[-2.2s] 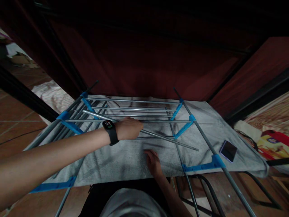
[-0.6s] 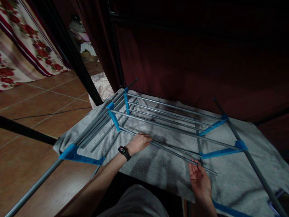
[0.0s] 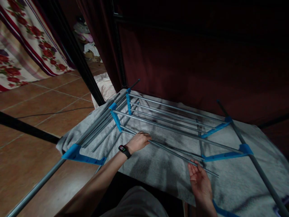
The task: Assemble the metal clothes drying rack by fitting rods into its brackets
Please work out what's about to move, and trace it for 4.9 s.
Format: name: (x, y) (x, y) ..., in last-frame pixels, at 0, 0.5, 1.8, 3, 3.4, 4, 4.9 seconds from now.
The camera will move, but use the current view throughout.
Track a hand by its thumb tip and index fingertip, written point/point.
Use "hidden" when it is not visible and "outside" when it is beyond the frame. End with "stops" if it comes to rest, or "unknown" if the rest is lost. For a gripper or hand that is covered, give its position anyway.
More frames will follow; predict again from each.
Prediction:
silver metal rod: (159, 145) (159, 145) (163, 141) (160, 142) (162, 140) (161, 140) (162, 138)
left hand: (150, 143)/(150, 143) (150, 143)/(150, 142) (175, 149)/(180, 146) (184, 155)/(185, 152) (184, 150)/(186, 149) (188, 150)/(190, 149) (214, 159)/(211, 157)
right hand: (198, 165)/(197, 163) (198, 163)/(197, 162) (198, 152)/(196, 152) (200, 162)/(202, 160) unknown

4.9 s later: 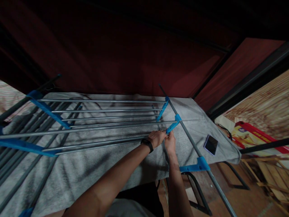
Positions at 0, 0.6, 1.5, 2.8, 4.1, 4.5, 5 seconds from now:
silver metal rod: (120, 139) (120, 139) (120, 139) (117, 140) (115, 142) (113, 143) (111, 143)
left hand: (166, 136)/(166, 136) (166, 137)/(165, 135) (167, 136)/(163, 137) (168, 138)/(166, 137) (123, 143)/(124, 141) (108, 145)/(105, 145) (71, 149)/(71, 143)

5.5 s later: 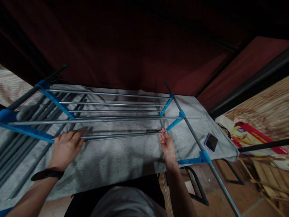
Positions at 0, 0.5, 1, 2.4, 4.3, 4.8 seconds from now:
left hand: (82, 138)/(84, 133) (93, 137)/(95, 130) (97, 138)/(97, 138) (79, 127)/(77, 133) (168, 132)/(171, 127) (173, 129)/(172, 126)
right hand: (165, 132)/(166, 131) (170, 126)/(169, 123) (168, 127)/(169, 133) (170, 136)/(171, 138) unknown

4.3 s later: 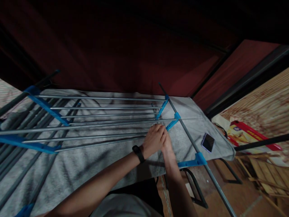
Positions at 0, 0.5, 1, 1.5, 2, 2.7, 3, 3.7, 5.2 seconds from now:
left hand: (164, 134)/(167, 130) (169, 131)/(169, 128) (168, 131)/(167, 129) (166, 129)/(167, 129) (168, 129)/(168, 127) (169, 128)/(167, 129) (169, 128)/(167, 129) (169, 127)/(169, 126) (168, 126)/(168, 125)

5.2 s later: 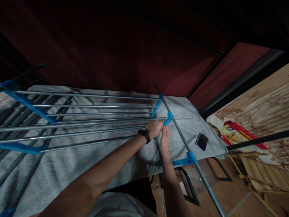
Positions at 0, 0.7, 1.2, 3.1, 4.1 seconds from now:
silver metal rod: (107, 122) (97, 123) (94, 125) hidden (101, 131)
left hand: (162, 126)/(163, 124) (155, 129)/(157, 126) (146, 124)/(149, 117) unknown
right hand: (164, 127)/(162, 123) (161, 126)/(159, 123) (160, 124)/(160, 123) (135, 159)/(131, 155) (168, 133)/(173, 126)

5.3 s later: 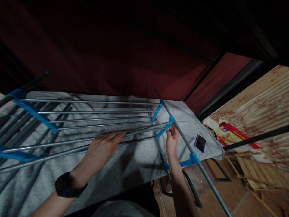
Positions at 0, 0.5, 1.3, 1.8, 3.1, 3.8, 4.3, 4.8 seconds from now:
silver metal rod: (111, 138) (113, 132) (101, 132) (101, 130) (105, 132) stops
left hand: (116, 140)/(125, 134) (118, 133)/(125, 129) (120, 134)/(124, 130) outside outside outside outside outside
right hand: (168, 131)/(170, 123) (168, 130)/(170, 123) (137, 133)/(132, 124) (137, 132)/(132, 125) (133, 131)/(134, 127) stops

